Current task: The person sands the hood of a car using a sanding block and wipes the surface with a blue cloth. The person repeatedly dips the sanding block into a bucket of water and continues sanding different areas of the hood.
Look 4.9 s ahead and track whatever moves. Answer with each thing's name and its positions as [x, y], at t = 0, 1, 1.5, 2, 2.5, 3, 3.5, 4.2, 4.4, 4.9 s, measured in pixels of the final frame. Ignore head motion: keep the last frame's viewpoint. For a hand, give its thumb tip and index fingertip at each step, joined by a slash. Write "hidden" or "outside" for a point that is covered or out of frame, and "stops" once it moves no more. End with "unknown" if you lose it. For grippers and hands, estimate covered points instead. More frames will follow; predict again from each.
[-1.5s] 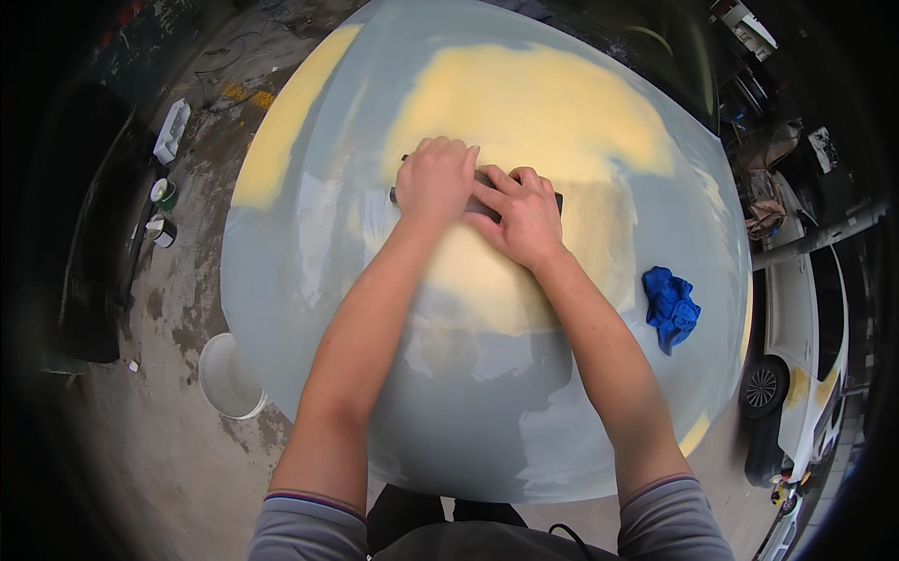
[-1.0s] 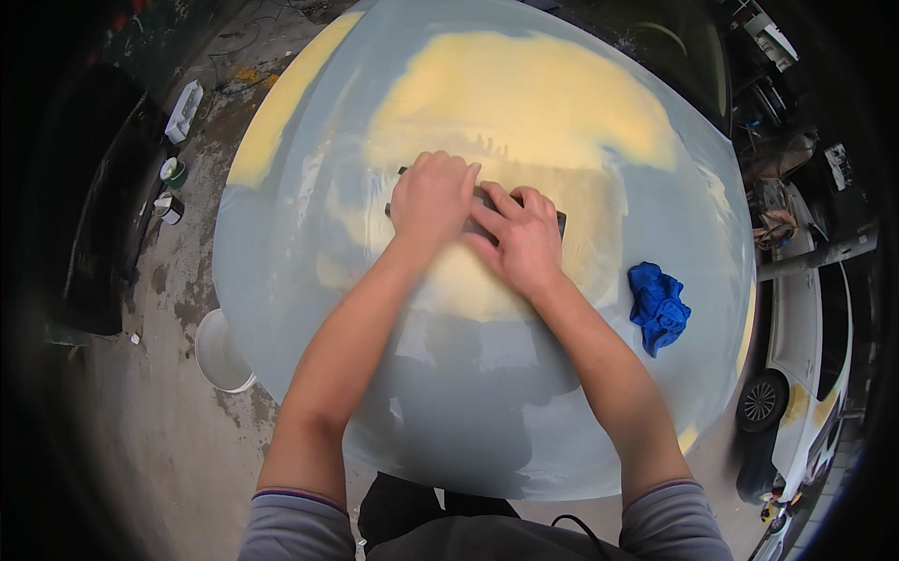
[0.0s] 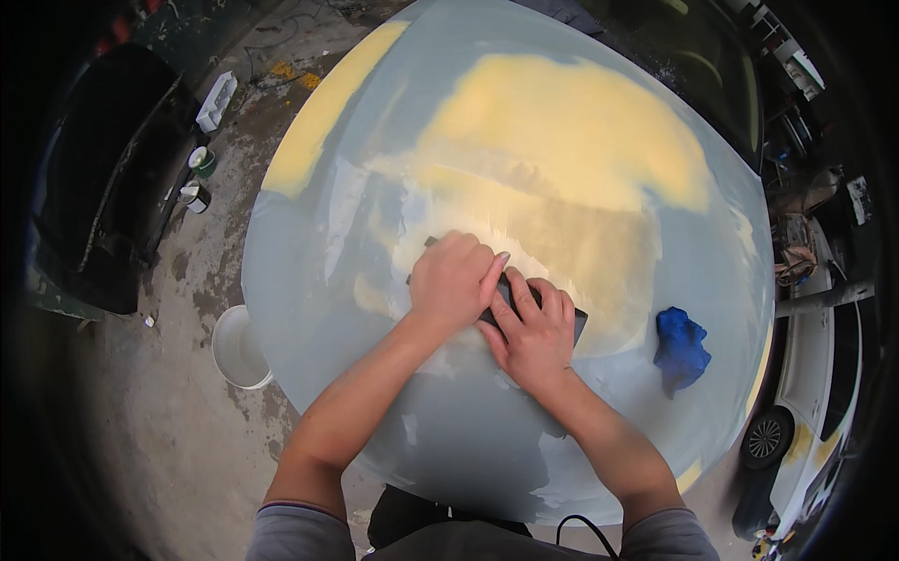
black sanding block: [497, 295] [447, 198] [471, 238] [500, 287] [517, 309] [532, 283] [518, 205] [481, 312] [479, 212] [492, 201]
left hand: [498, 255]/[480, 268] [447, 174]/[432, 187] [470, 203]/[455, 216] [502, 243]/[485, 254] [523, 256]/[502, 265] [540, 238]/[522, 245] [522, 166]/[502, 175] [487, 251]/[467, 260] [482, 183]/[463, 196] [493, 171]/[476, 183]
right hand: [481, 324]/[488, 286] [439, 241]/[439, 206] [463, 269]/[463, 235] [492, 313]/[495, 275] [504, 321]/[510, 283] [521, 298]/[527, 264] [499, 227]/[508, 192] [467, 313]/[473, 276] [465, 243]/[469, 206] [478, 240]/[483, 203]

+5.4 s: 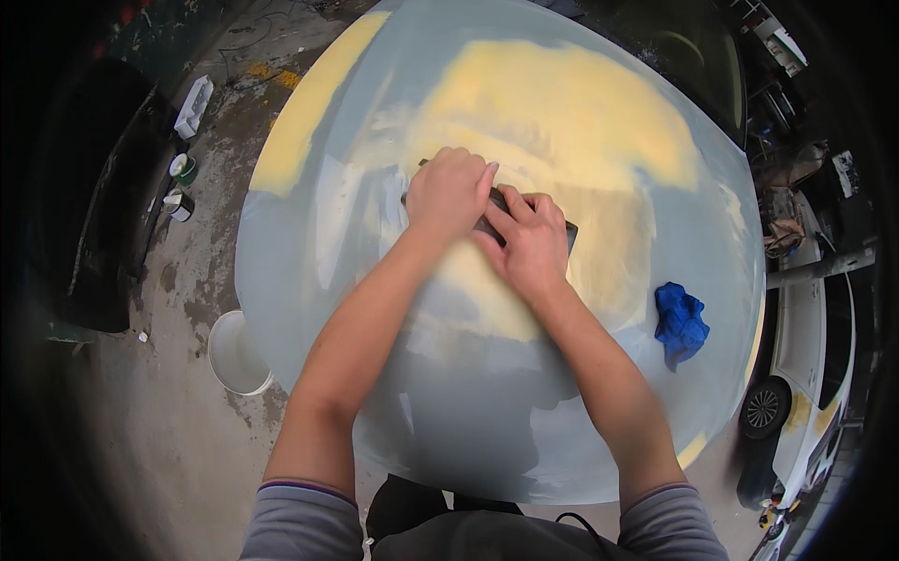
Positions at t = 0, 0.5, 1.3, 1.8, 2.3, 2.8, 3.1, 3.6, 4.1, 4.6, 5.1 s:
black sanding block: [489, 213] [492, 284] [498, 239] [504, 302] [521, 329] [549, 284] [562, 282] [577, 314] [577, 315] [560, 281] [536, 217]
left hand: [492, 182]/[476, 192] [490, 233]/[474, 246] [498, 204]/[482, 218] [501, 236]/[486, 252] [522, 269]/[507, 283] [555, 238]/[539, 250] [565, 239]/[551, 249] [574, 262]/[559, 274] [579, 265]/[566, 274] [558, 230]/[542, 243] [527, 168]/[512, 179]
right hand: [481, 248]/[484, 213] [479, 299]/[482, 262] [488, 271]/[491, 239] [492, 311]/[498, 277] [510, 339]/[517, 305] [541, 303]/[547, 270] [553, 305]/[559, 273] [566, 322]/[575, 292] [564, 322]/[575, 292] [544, 297]/[552, 264] [514, 237]/[524, 204]

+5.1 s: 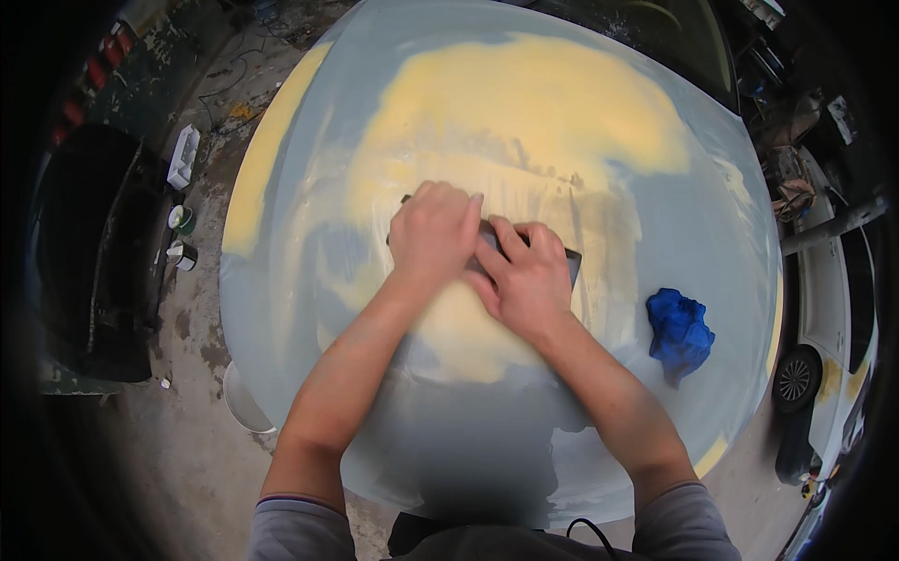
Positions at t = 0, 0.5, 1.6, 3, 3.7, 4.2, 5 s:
black sanding block: [485, 245] [443, 196] [483, 291] [557, 340] [475, 181] [465, 227] [507, 362]
left hand: [467, 194]/[452, 209] [438, 173]/[423, 191] [483, 245]/[466, 260] [555, 276]/[540, 286] [470, 157]/[451, 177] [458, 192]/[446, 211] [489, 303]/[472, 312]
right hand: [464, 271]/[468, 234] [435, 233]/[435, 201] [479, 317]/[481, 282] [542, 346]/[549, 308] [472, 227]/[471, 194] [464, 265]/[462, 233] [485, 391]/[485, 358]

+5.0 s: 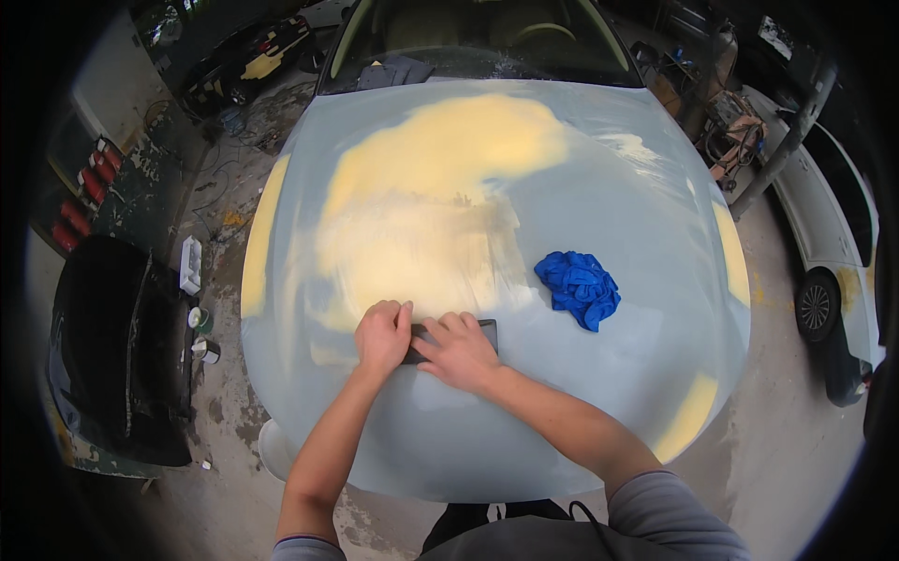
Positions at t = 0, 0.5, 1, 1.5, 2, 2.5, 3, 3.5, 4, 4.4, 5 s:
black sanding block: [435, 341] [542, 434] [487, 365] [530, 356] [560, 370] [445, 364] [588, 385] [590, 396] [601, 391] [595, 385] [585, 384]
blue cloth: [577, 288] [551, 289] [239, 408] [306, 454] [324, 470] [208, 401] [329, 261] [428, 183] [574, 304] [386, 282] [366, 320]
left hand: [410, 300]/[403, 311] [527, 306]/[538, 279] [235, 407]/[234, 408] [311, 457]/[306, 451] [322, 471]/[323, 467] [210, 399]/[208, 390] [323, 285]/[305, 253] [427, 179]/[421, 167] [559, 288]/[564, 279] [354, 279]/[357, 261] [406, 331]/[380, 300]
right hand: [426, 366]/[416, 339] [557, 453]/[553, 421] [508, 364]/[481, 353] [523, 354]/[529, 333] [560, 371]/[561, 348] [479, 368]/[463, 355] [619, 389]/[593, 373] [615, 400]/[592, 389] [626, 398]/[605, 383] [624, 391]/[605, 373] [609, 385]/[586, 372]

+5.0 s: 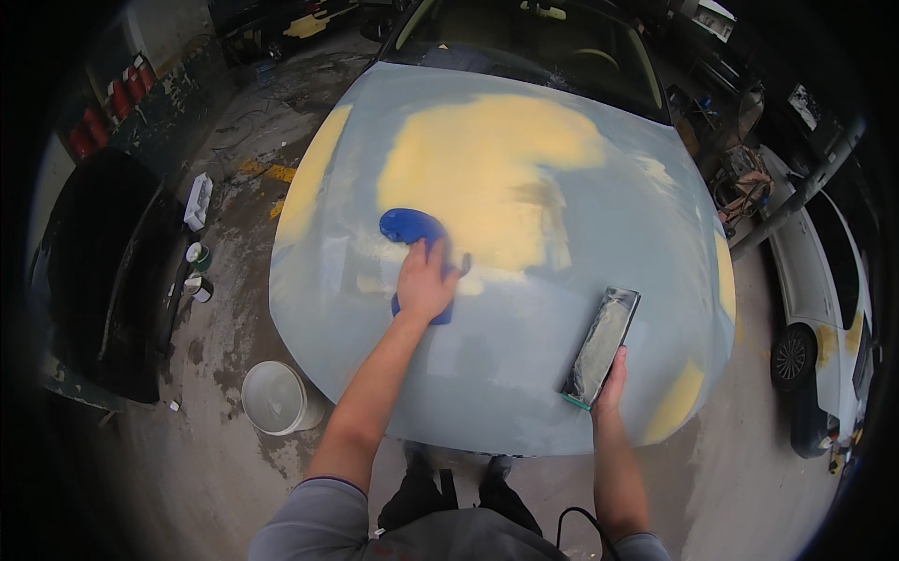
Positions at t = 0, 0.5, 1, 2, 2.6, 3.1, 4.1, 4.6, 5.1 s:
black sanding block: [601, 348] [604, 299] [540, 236] [524, 214] [547, 162] [543, 172] [540, 162] [548, 156] [541, 160]
blue cloth: [420, 257] [499, 278] [442, 262] [360, 220] [369, 209] stops
left hand: [456, 273]/[438, 241] [489, 293]/[489, 276] [442, 247]/[431, 229] [366, 228]/[353, 202] stops
right hand: [624, 349]/[602, 339] [612, 292]/[601, 279] [524, 247]/[523, 221] [514, 225]/[508, 203] [532, 177]/[529, 159] [532, 191]/[529, 172] [526, 173]/[526, 158] [531, 165]/[532, 152] [523, 168]/[526, 154]

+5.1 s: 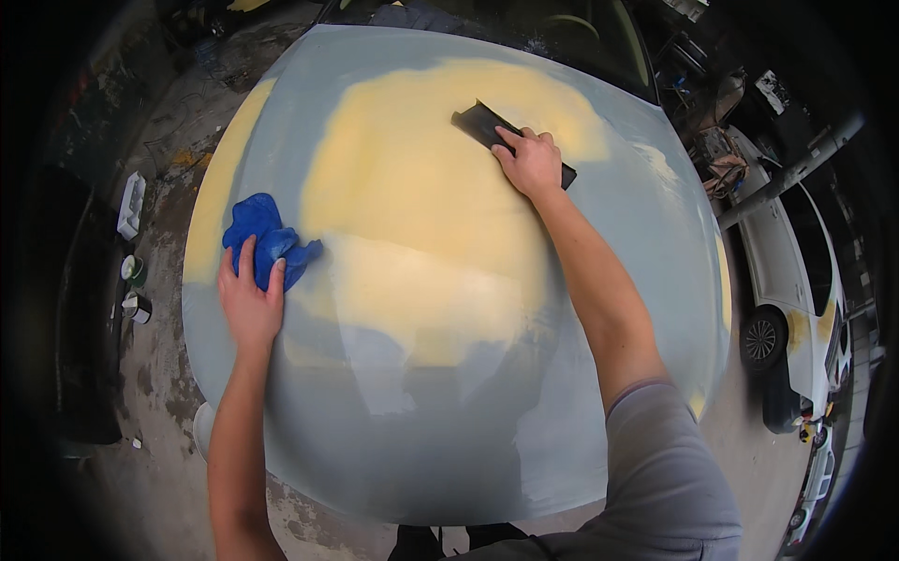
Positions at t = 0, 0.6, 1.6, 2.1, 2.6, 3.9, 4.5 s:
black sanding block: [514, 146] [485, 212] [500, 144] [520, 132] [522, 133] [450, 307] [451, 338]
blue cloth: [267, 243] [250, 249] [268, 242] [268, 242] [273, 240] [237, 256] [235, 256]
left hand: [269, 265]/[243, 239] [258, 271]/[232, 246] [274, 265]/[246, 237] [275, 265]/[247, 238] [277, 263]/[249, 236] [253, 275]/[224, 249] [248, 275]/[219, 252]
right hand: [490, 158]/[491, 137] [470, 233]/[468, 205] [479, 158]/[479, 136] [502, 142]/[502, 123] [500, 145]/[499, 127] [446, 319]/[433, 289] [443, 350]/[429, 320]

